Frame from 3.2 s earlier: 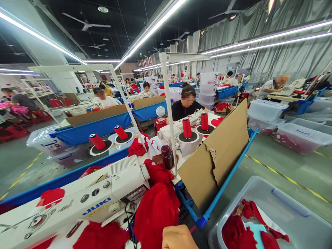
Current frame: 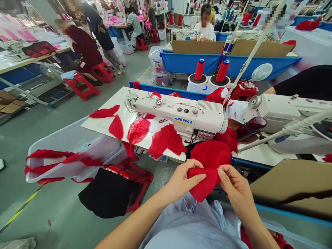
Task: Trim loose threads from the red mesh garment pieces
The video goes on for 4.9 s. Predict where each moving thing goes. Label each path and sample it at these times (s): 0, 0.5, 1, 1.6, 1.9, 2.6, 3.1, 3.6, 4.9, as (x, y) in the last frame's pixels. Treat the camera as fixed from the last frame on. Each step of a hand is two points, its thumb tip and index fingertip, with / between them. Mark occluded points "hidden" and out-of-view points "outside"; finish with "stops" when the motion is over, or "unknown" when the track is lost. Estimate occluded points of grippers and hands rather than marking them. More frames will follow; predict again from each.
small red mesh garment piece: (203, 183) (203, 186) (201, 187) (199, 188) (196, 187) (193, 187) (195, 190) (194, 187) (191, 188)
slim metal thread-picking tool: hidden hidden hidden hidden hidden hidden (212, 180) hidden (206, 183)
left hand: (207, 175)/(202, 173) (206, 174)/(203, 173) (208, 177)/(204, 173) (208, 177)/(203, 177) (207, 175)/(202, 176) (206, 175)/(200, 179) (205, 176)/(198, 179) (207, 173)/(199, 179) (202, 175)/(196, 179)
right hand: (219, 169)/(217, 177) (217, 173)/(215, 179) (217, 174)/(216, 180) (216, 174)/(215, 176) (222, 185)/(210, 170) (215, 187)/(201, 173) (214, 184)/(208, 173) (217, 187)/(203, 173) (208, 183)/(204, 174)

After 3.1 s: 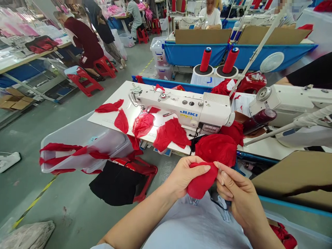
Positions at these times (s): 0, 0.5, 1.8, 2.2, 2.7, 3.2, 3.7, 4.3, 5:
small red mesh garment piece: (202, 180) (201, 177) (199, 178) (198, 178) (198, 177) (197, 176) (200, 173) (204, 177) (207, 171)
slim metal thread-picking tool: (219, 171) hidden (213, 173) hidden hidden hidden hidden (215, 163) (203, 179)
left hand: (214, 166)/(205, 169) (215, 164)/(206, 170) (210, 165)/(203, 169) (209, 166)/(202, 169) (211, 164)/(204, 168) (212, 163)/(205, 167) (214, 165)/(207, 169) (212, 171)/(212, 167) (206, 175)/(206, 174)
right hand: (222, 175)/(215, 164) (224, 178)/(211, 164) (215, 173)/(211, 165) (214, 176)/(210, 166) (215, 175)/(206, 163) (215, 173)/(207, 163) (212, 170)/(210, 165) (215, 162)/(213, 165) (210, 179)/(203, 182)

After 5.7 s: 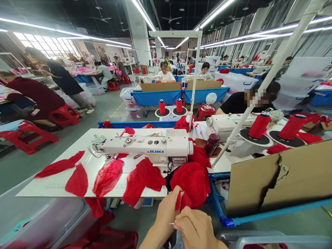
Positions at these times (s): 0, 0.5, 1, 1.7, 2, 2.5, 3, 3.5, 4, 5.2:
small red mesh garment piece: (182, 202) (182, 204) (181, 208) (187, 209) (189, 224) (183, 224) (180, 214) (178, 219) (174, 208) hidden
slim metal thread-picking tool: (173, 224) (175, 220) (178, 226) (187, 198) (190, 187) (192, 196) (182, 210) (172, 224) hidden hidden
left hand: (183, 194)/(181, 200) (184, 204)/(184, 212) unknown
right hand: (180, 220)/(178, 229) (182, 216)/(181, 224) (184, 229)/(183, 231) (196, 190)/(198, 201) (187, 185)/(193, 198) (189, 186)/(196, 198) (192, 200)/(195, 207) (174, 223)/(177, 237) (173, 209)/(177, 203) (204, 188)/(205, 204)

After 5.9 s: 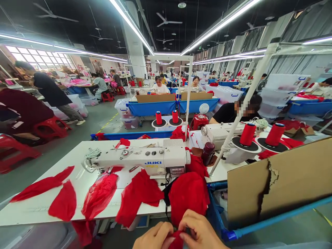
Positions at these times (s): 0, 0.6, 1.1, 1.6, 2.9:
small red mesh garment piece: (176, 240) (172, 242) (171, 236) (173, 230) (182, 223)
right hand: (179, 236)/(180, 237) (180, 223)/(183, 232) (181, 219)/(178, 217) (175, 235)/(170, 232) (190, 197)/(187, 198)

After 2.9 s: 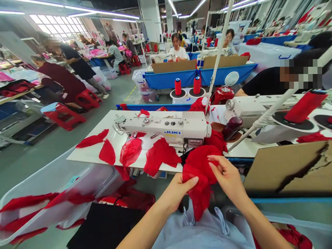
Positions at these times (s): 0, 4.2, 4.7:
small red mesh garment piece: (199, 183) (201, 153) (201, 153)
left hand: (199, 180)/(202, 187) (152, 147)/(154, 146) (152, 145)/(156, 143)

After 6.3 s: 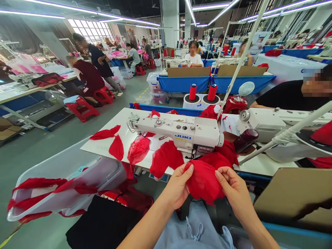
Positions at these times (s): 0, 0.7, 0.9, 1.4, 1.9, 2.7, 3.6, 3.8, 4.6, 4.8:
red mesh garment piece: (204, 181) (202, 178) (203, 177) (200, 178) (193, 194) (198, 189) (197, 194) (194, 195) (195, 198) (194, 198)
left hand: (196, 167)/(198, 168) (199, 166)/(200, 164) (197, 167)/(198, 165) (195, 168)/(196, 165) (203, 172)/(203, 169) (203, 177)/(201, 180) (208, 180)/(202, 179) (204, 177)/(200, 178) (205, 179)/(202, 183) (206, 180)/(202, 183)
right hand: (217, 171)/(217, 176) (215, 181)/(213, 180) (219, 181)/(214, 181) (216, 182)/(214, 182) (206, 185)/(209, 192) (207, 181)/(206, 183) (210, 177)/(209, 179) (222, 186)/(211, 172) (219, 193)/(203, 179) (216, 191)/(202, 178)

